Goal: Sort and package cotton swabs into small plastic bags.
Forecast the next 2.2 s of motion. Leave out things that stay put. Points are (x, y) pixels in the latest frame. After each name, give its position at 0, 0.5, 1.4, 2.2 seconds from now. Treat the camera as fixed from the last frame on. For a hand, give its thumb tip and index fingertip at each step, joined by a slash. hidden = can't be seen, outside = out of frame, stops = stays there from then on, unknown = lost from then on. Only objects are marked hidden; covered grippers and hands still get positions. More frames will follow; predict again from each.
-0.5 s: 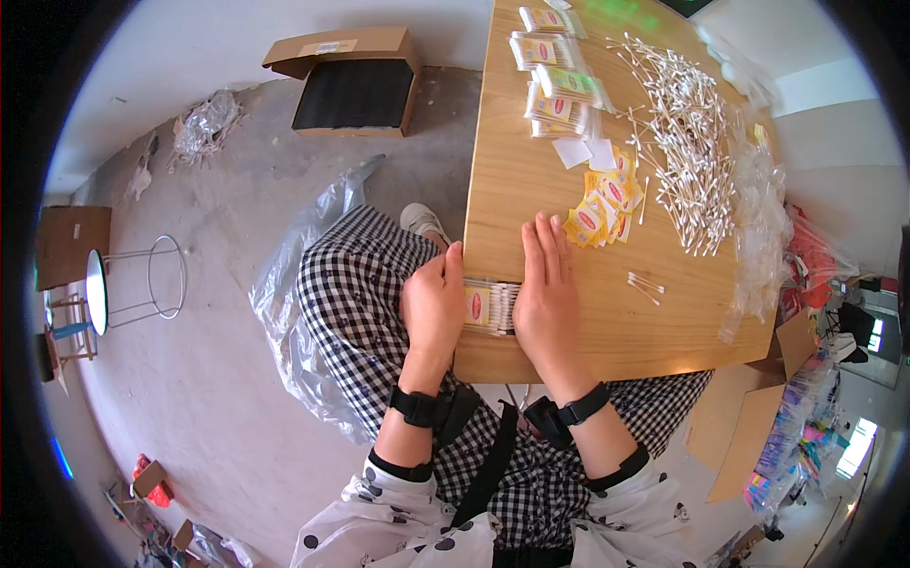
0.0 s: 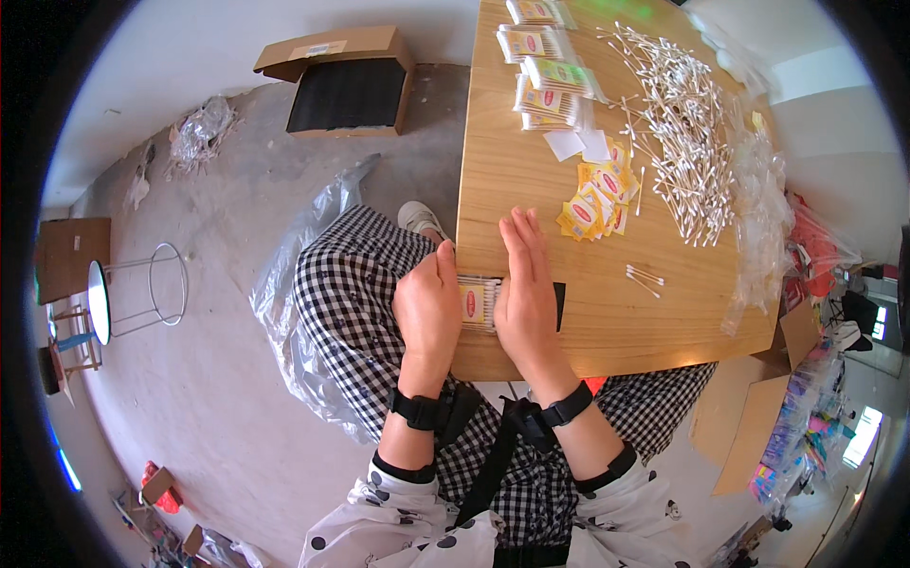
cotton swab pack with yellow label: (475, 304) (458, 287) (456, 304) (456, 304)
small bunch of loose cotton swabs: hidden hidden (702, 218) (647, 256)
left hand: (446, 243)/(445, 275) (435, 252)/(430, 260) (606, 312)/(617, 292) (611, 319)/(620, 305)
right hand: (502, 269)/(504, 219) (453, 284)/(467, 227) (689, 222)/(707, 224) (636, 292)/(645, 273)

